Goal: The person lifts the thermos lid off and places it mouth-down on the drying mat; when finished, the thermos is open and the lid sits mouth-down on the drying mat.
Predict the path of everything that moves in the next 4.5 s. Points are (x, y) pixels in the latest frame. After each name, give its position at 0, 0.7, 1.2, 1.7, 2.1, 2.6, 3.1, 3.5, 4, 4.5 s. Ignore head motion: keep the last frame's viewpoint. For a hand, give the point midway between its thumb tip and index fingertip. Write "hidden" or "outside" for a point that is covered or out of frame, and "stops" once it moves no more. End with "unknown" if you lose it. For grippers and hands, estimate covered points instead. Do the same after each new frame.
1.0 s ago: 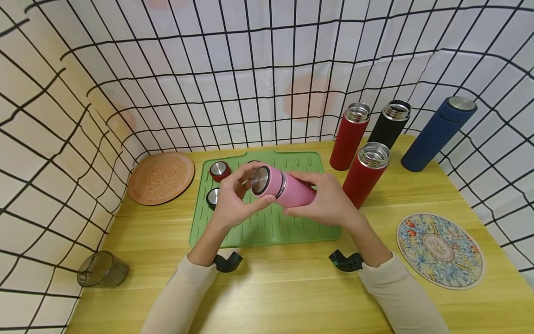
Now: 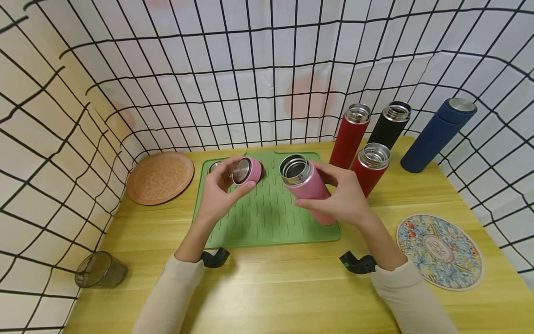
pink thermos body: (309, 187) (337, 184) (382, 183) (426, 174) (454, 169) (437, 165) (412, 167) (402, 166) stops
pink thermos lid: (246, 172) (251, 180) (255, 190) (255, 192) stops
left hand: (253, 172) (257, 178) (261, 187) (261, 190) stops
right hand: (303, 182) (336, 176) (385, 173) unknown

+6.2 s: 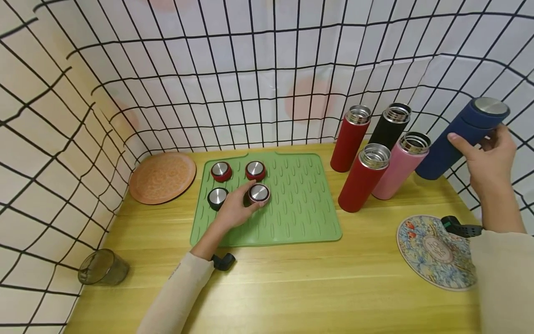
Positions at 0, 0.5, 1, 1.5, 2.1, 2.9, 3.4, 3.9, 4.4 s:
blue thermos body: (451, 147) (472, 152) (458, 179) (408, 202) (340, 214) (311, 210) (314, 215) (306, 193) (313, 202)
blue thermos lid: (486, 111) (516, 111) (504, 139) (428, 167) (334, 182) (280, 197) (281, 198) (279, 185) (284, 187)
left hand: (264, 191) (261, 190) (260, 184) (265, 183) (289, 191) (290, 196) (289, 197) (286, 184) (284, 186)
right hand: (468, 127) (494, 131) (477, 156) (417, 182) (339, 196) (296, 203) (296, 206) (293, 194) (298, 197)

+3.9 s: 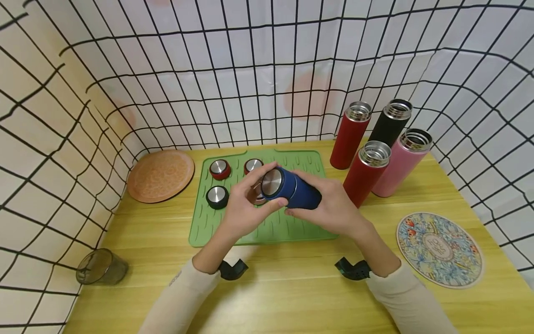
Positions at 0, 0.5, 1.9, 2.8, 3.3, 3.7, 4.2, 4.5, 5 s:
blue thermos body: (305, 193) (311, 203) (312, 202) (307, 195) (321, 214) (315, 214) (312, 199) stops
blue thermos lid: (277, 184) (282, 186) (282, 190) (278, 184) (289, 203) (283, 200) (282, 184) (283, 191) (282, 191)
left hand: (285, 183) (282, 185) (284, 186) (286, 183) (285, 196) (287, 197) (285, 185) (284, 187) (286, 191)
right hand: (291, 193) (296, 196) (297, 198) (293, 194) (304, 207) (298, 205) (297, 194) (299, 198) (297, 199)

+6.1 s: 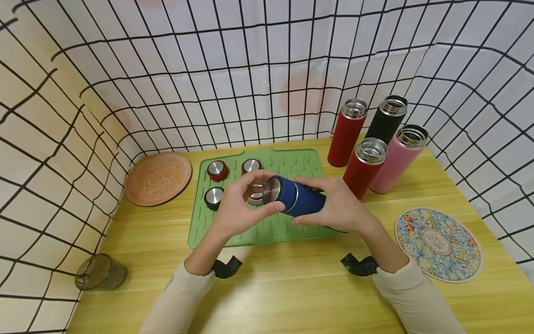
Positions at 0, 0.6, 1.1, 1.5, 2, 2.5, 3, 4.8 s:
blue thermos body: (308, 201) (312, 206) (310, 204) (309, 202) (309, 202) (312, 201) (332, 203) (489, 164)
blue thermos lid: (279, 193) (281, 194) (278, 191) (275, 185) (269, 180) (255, 183) (241, 194) (213, 223)
left hand: (283, 190) (281, 192) (282, 189) (279, 184) (273, 180) (260, 182) (246, 193) (220, 224)
right hand: (295, 200) (296, 201) (294, 199) (295, 196) (296, 194) (304, 191) (330, 191) (514, 140)

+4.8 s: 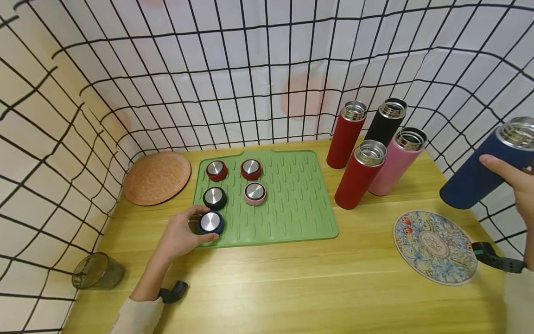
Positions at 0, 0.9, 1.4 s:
blue thermos body: (486, 168) (437, 137) (430, 139)
right hand: (511, 144) (446, 121) (438, 121)

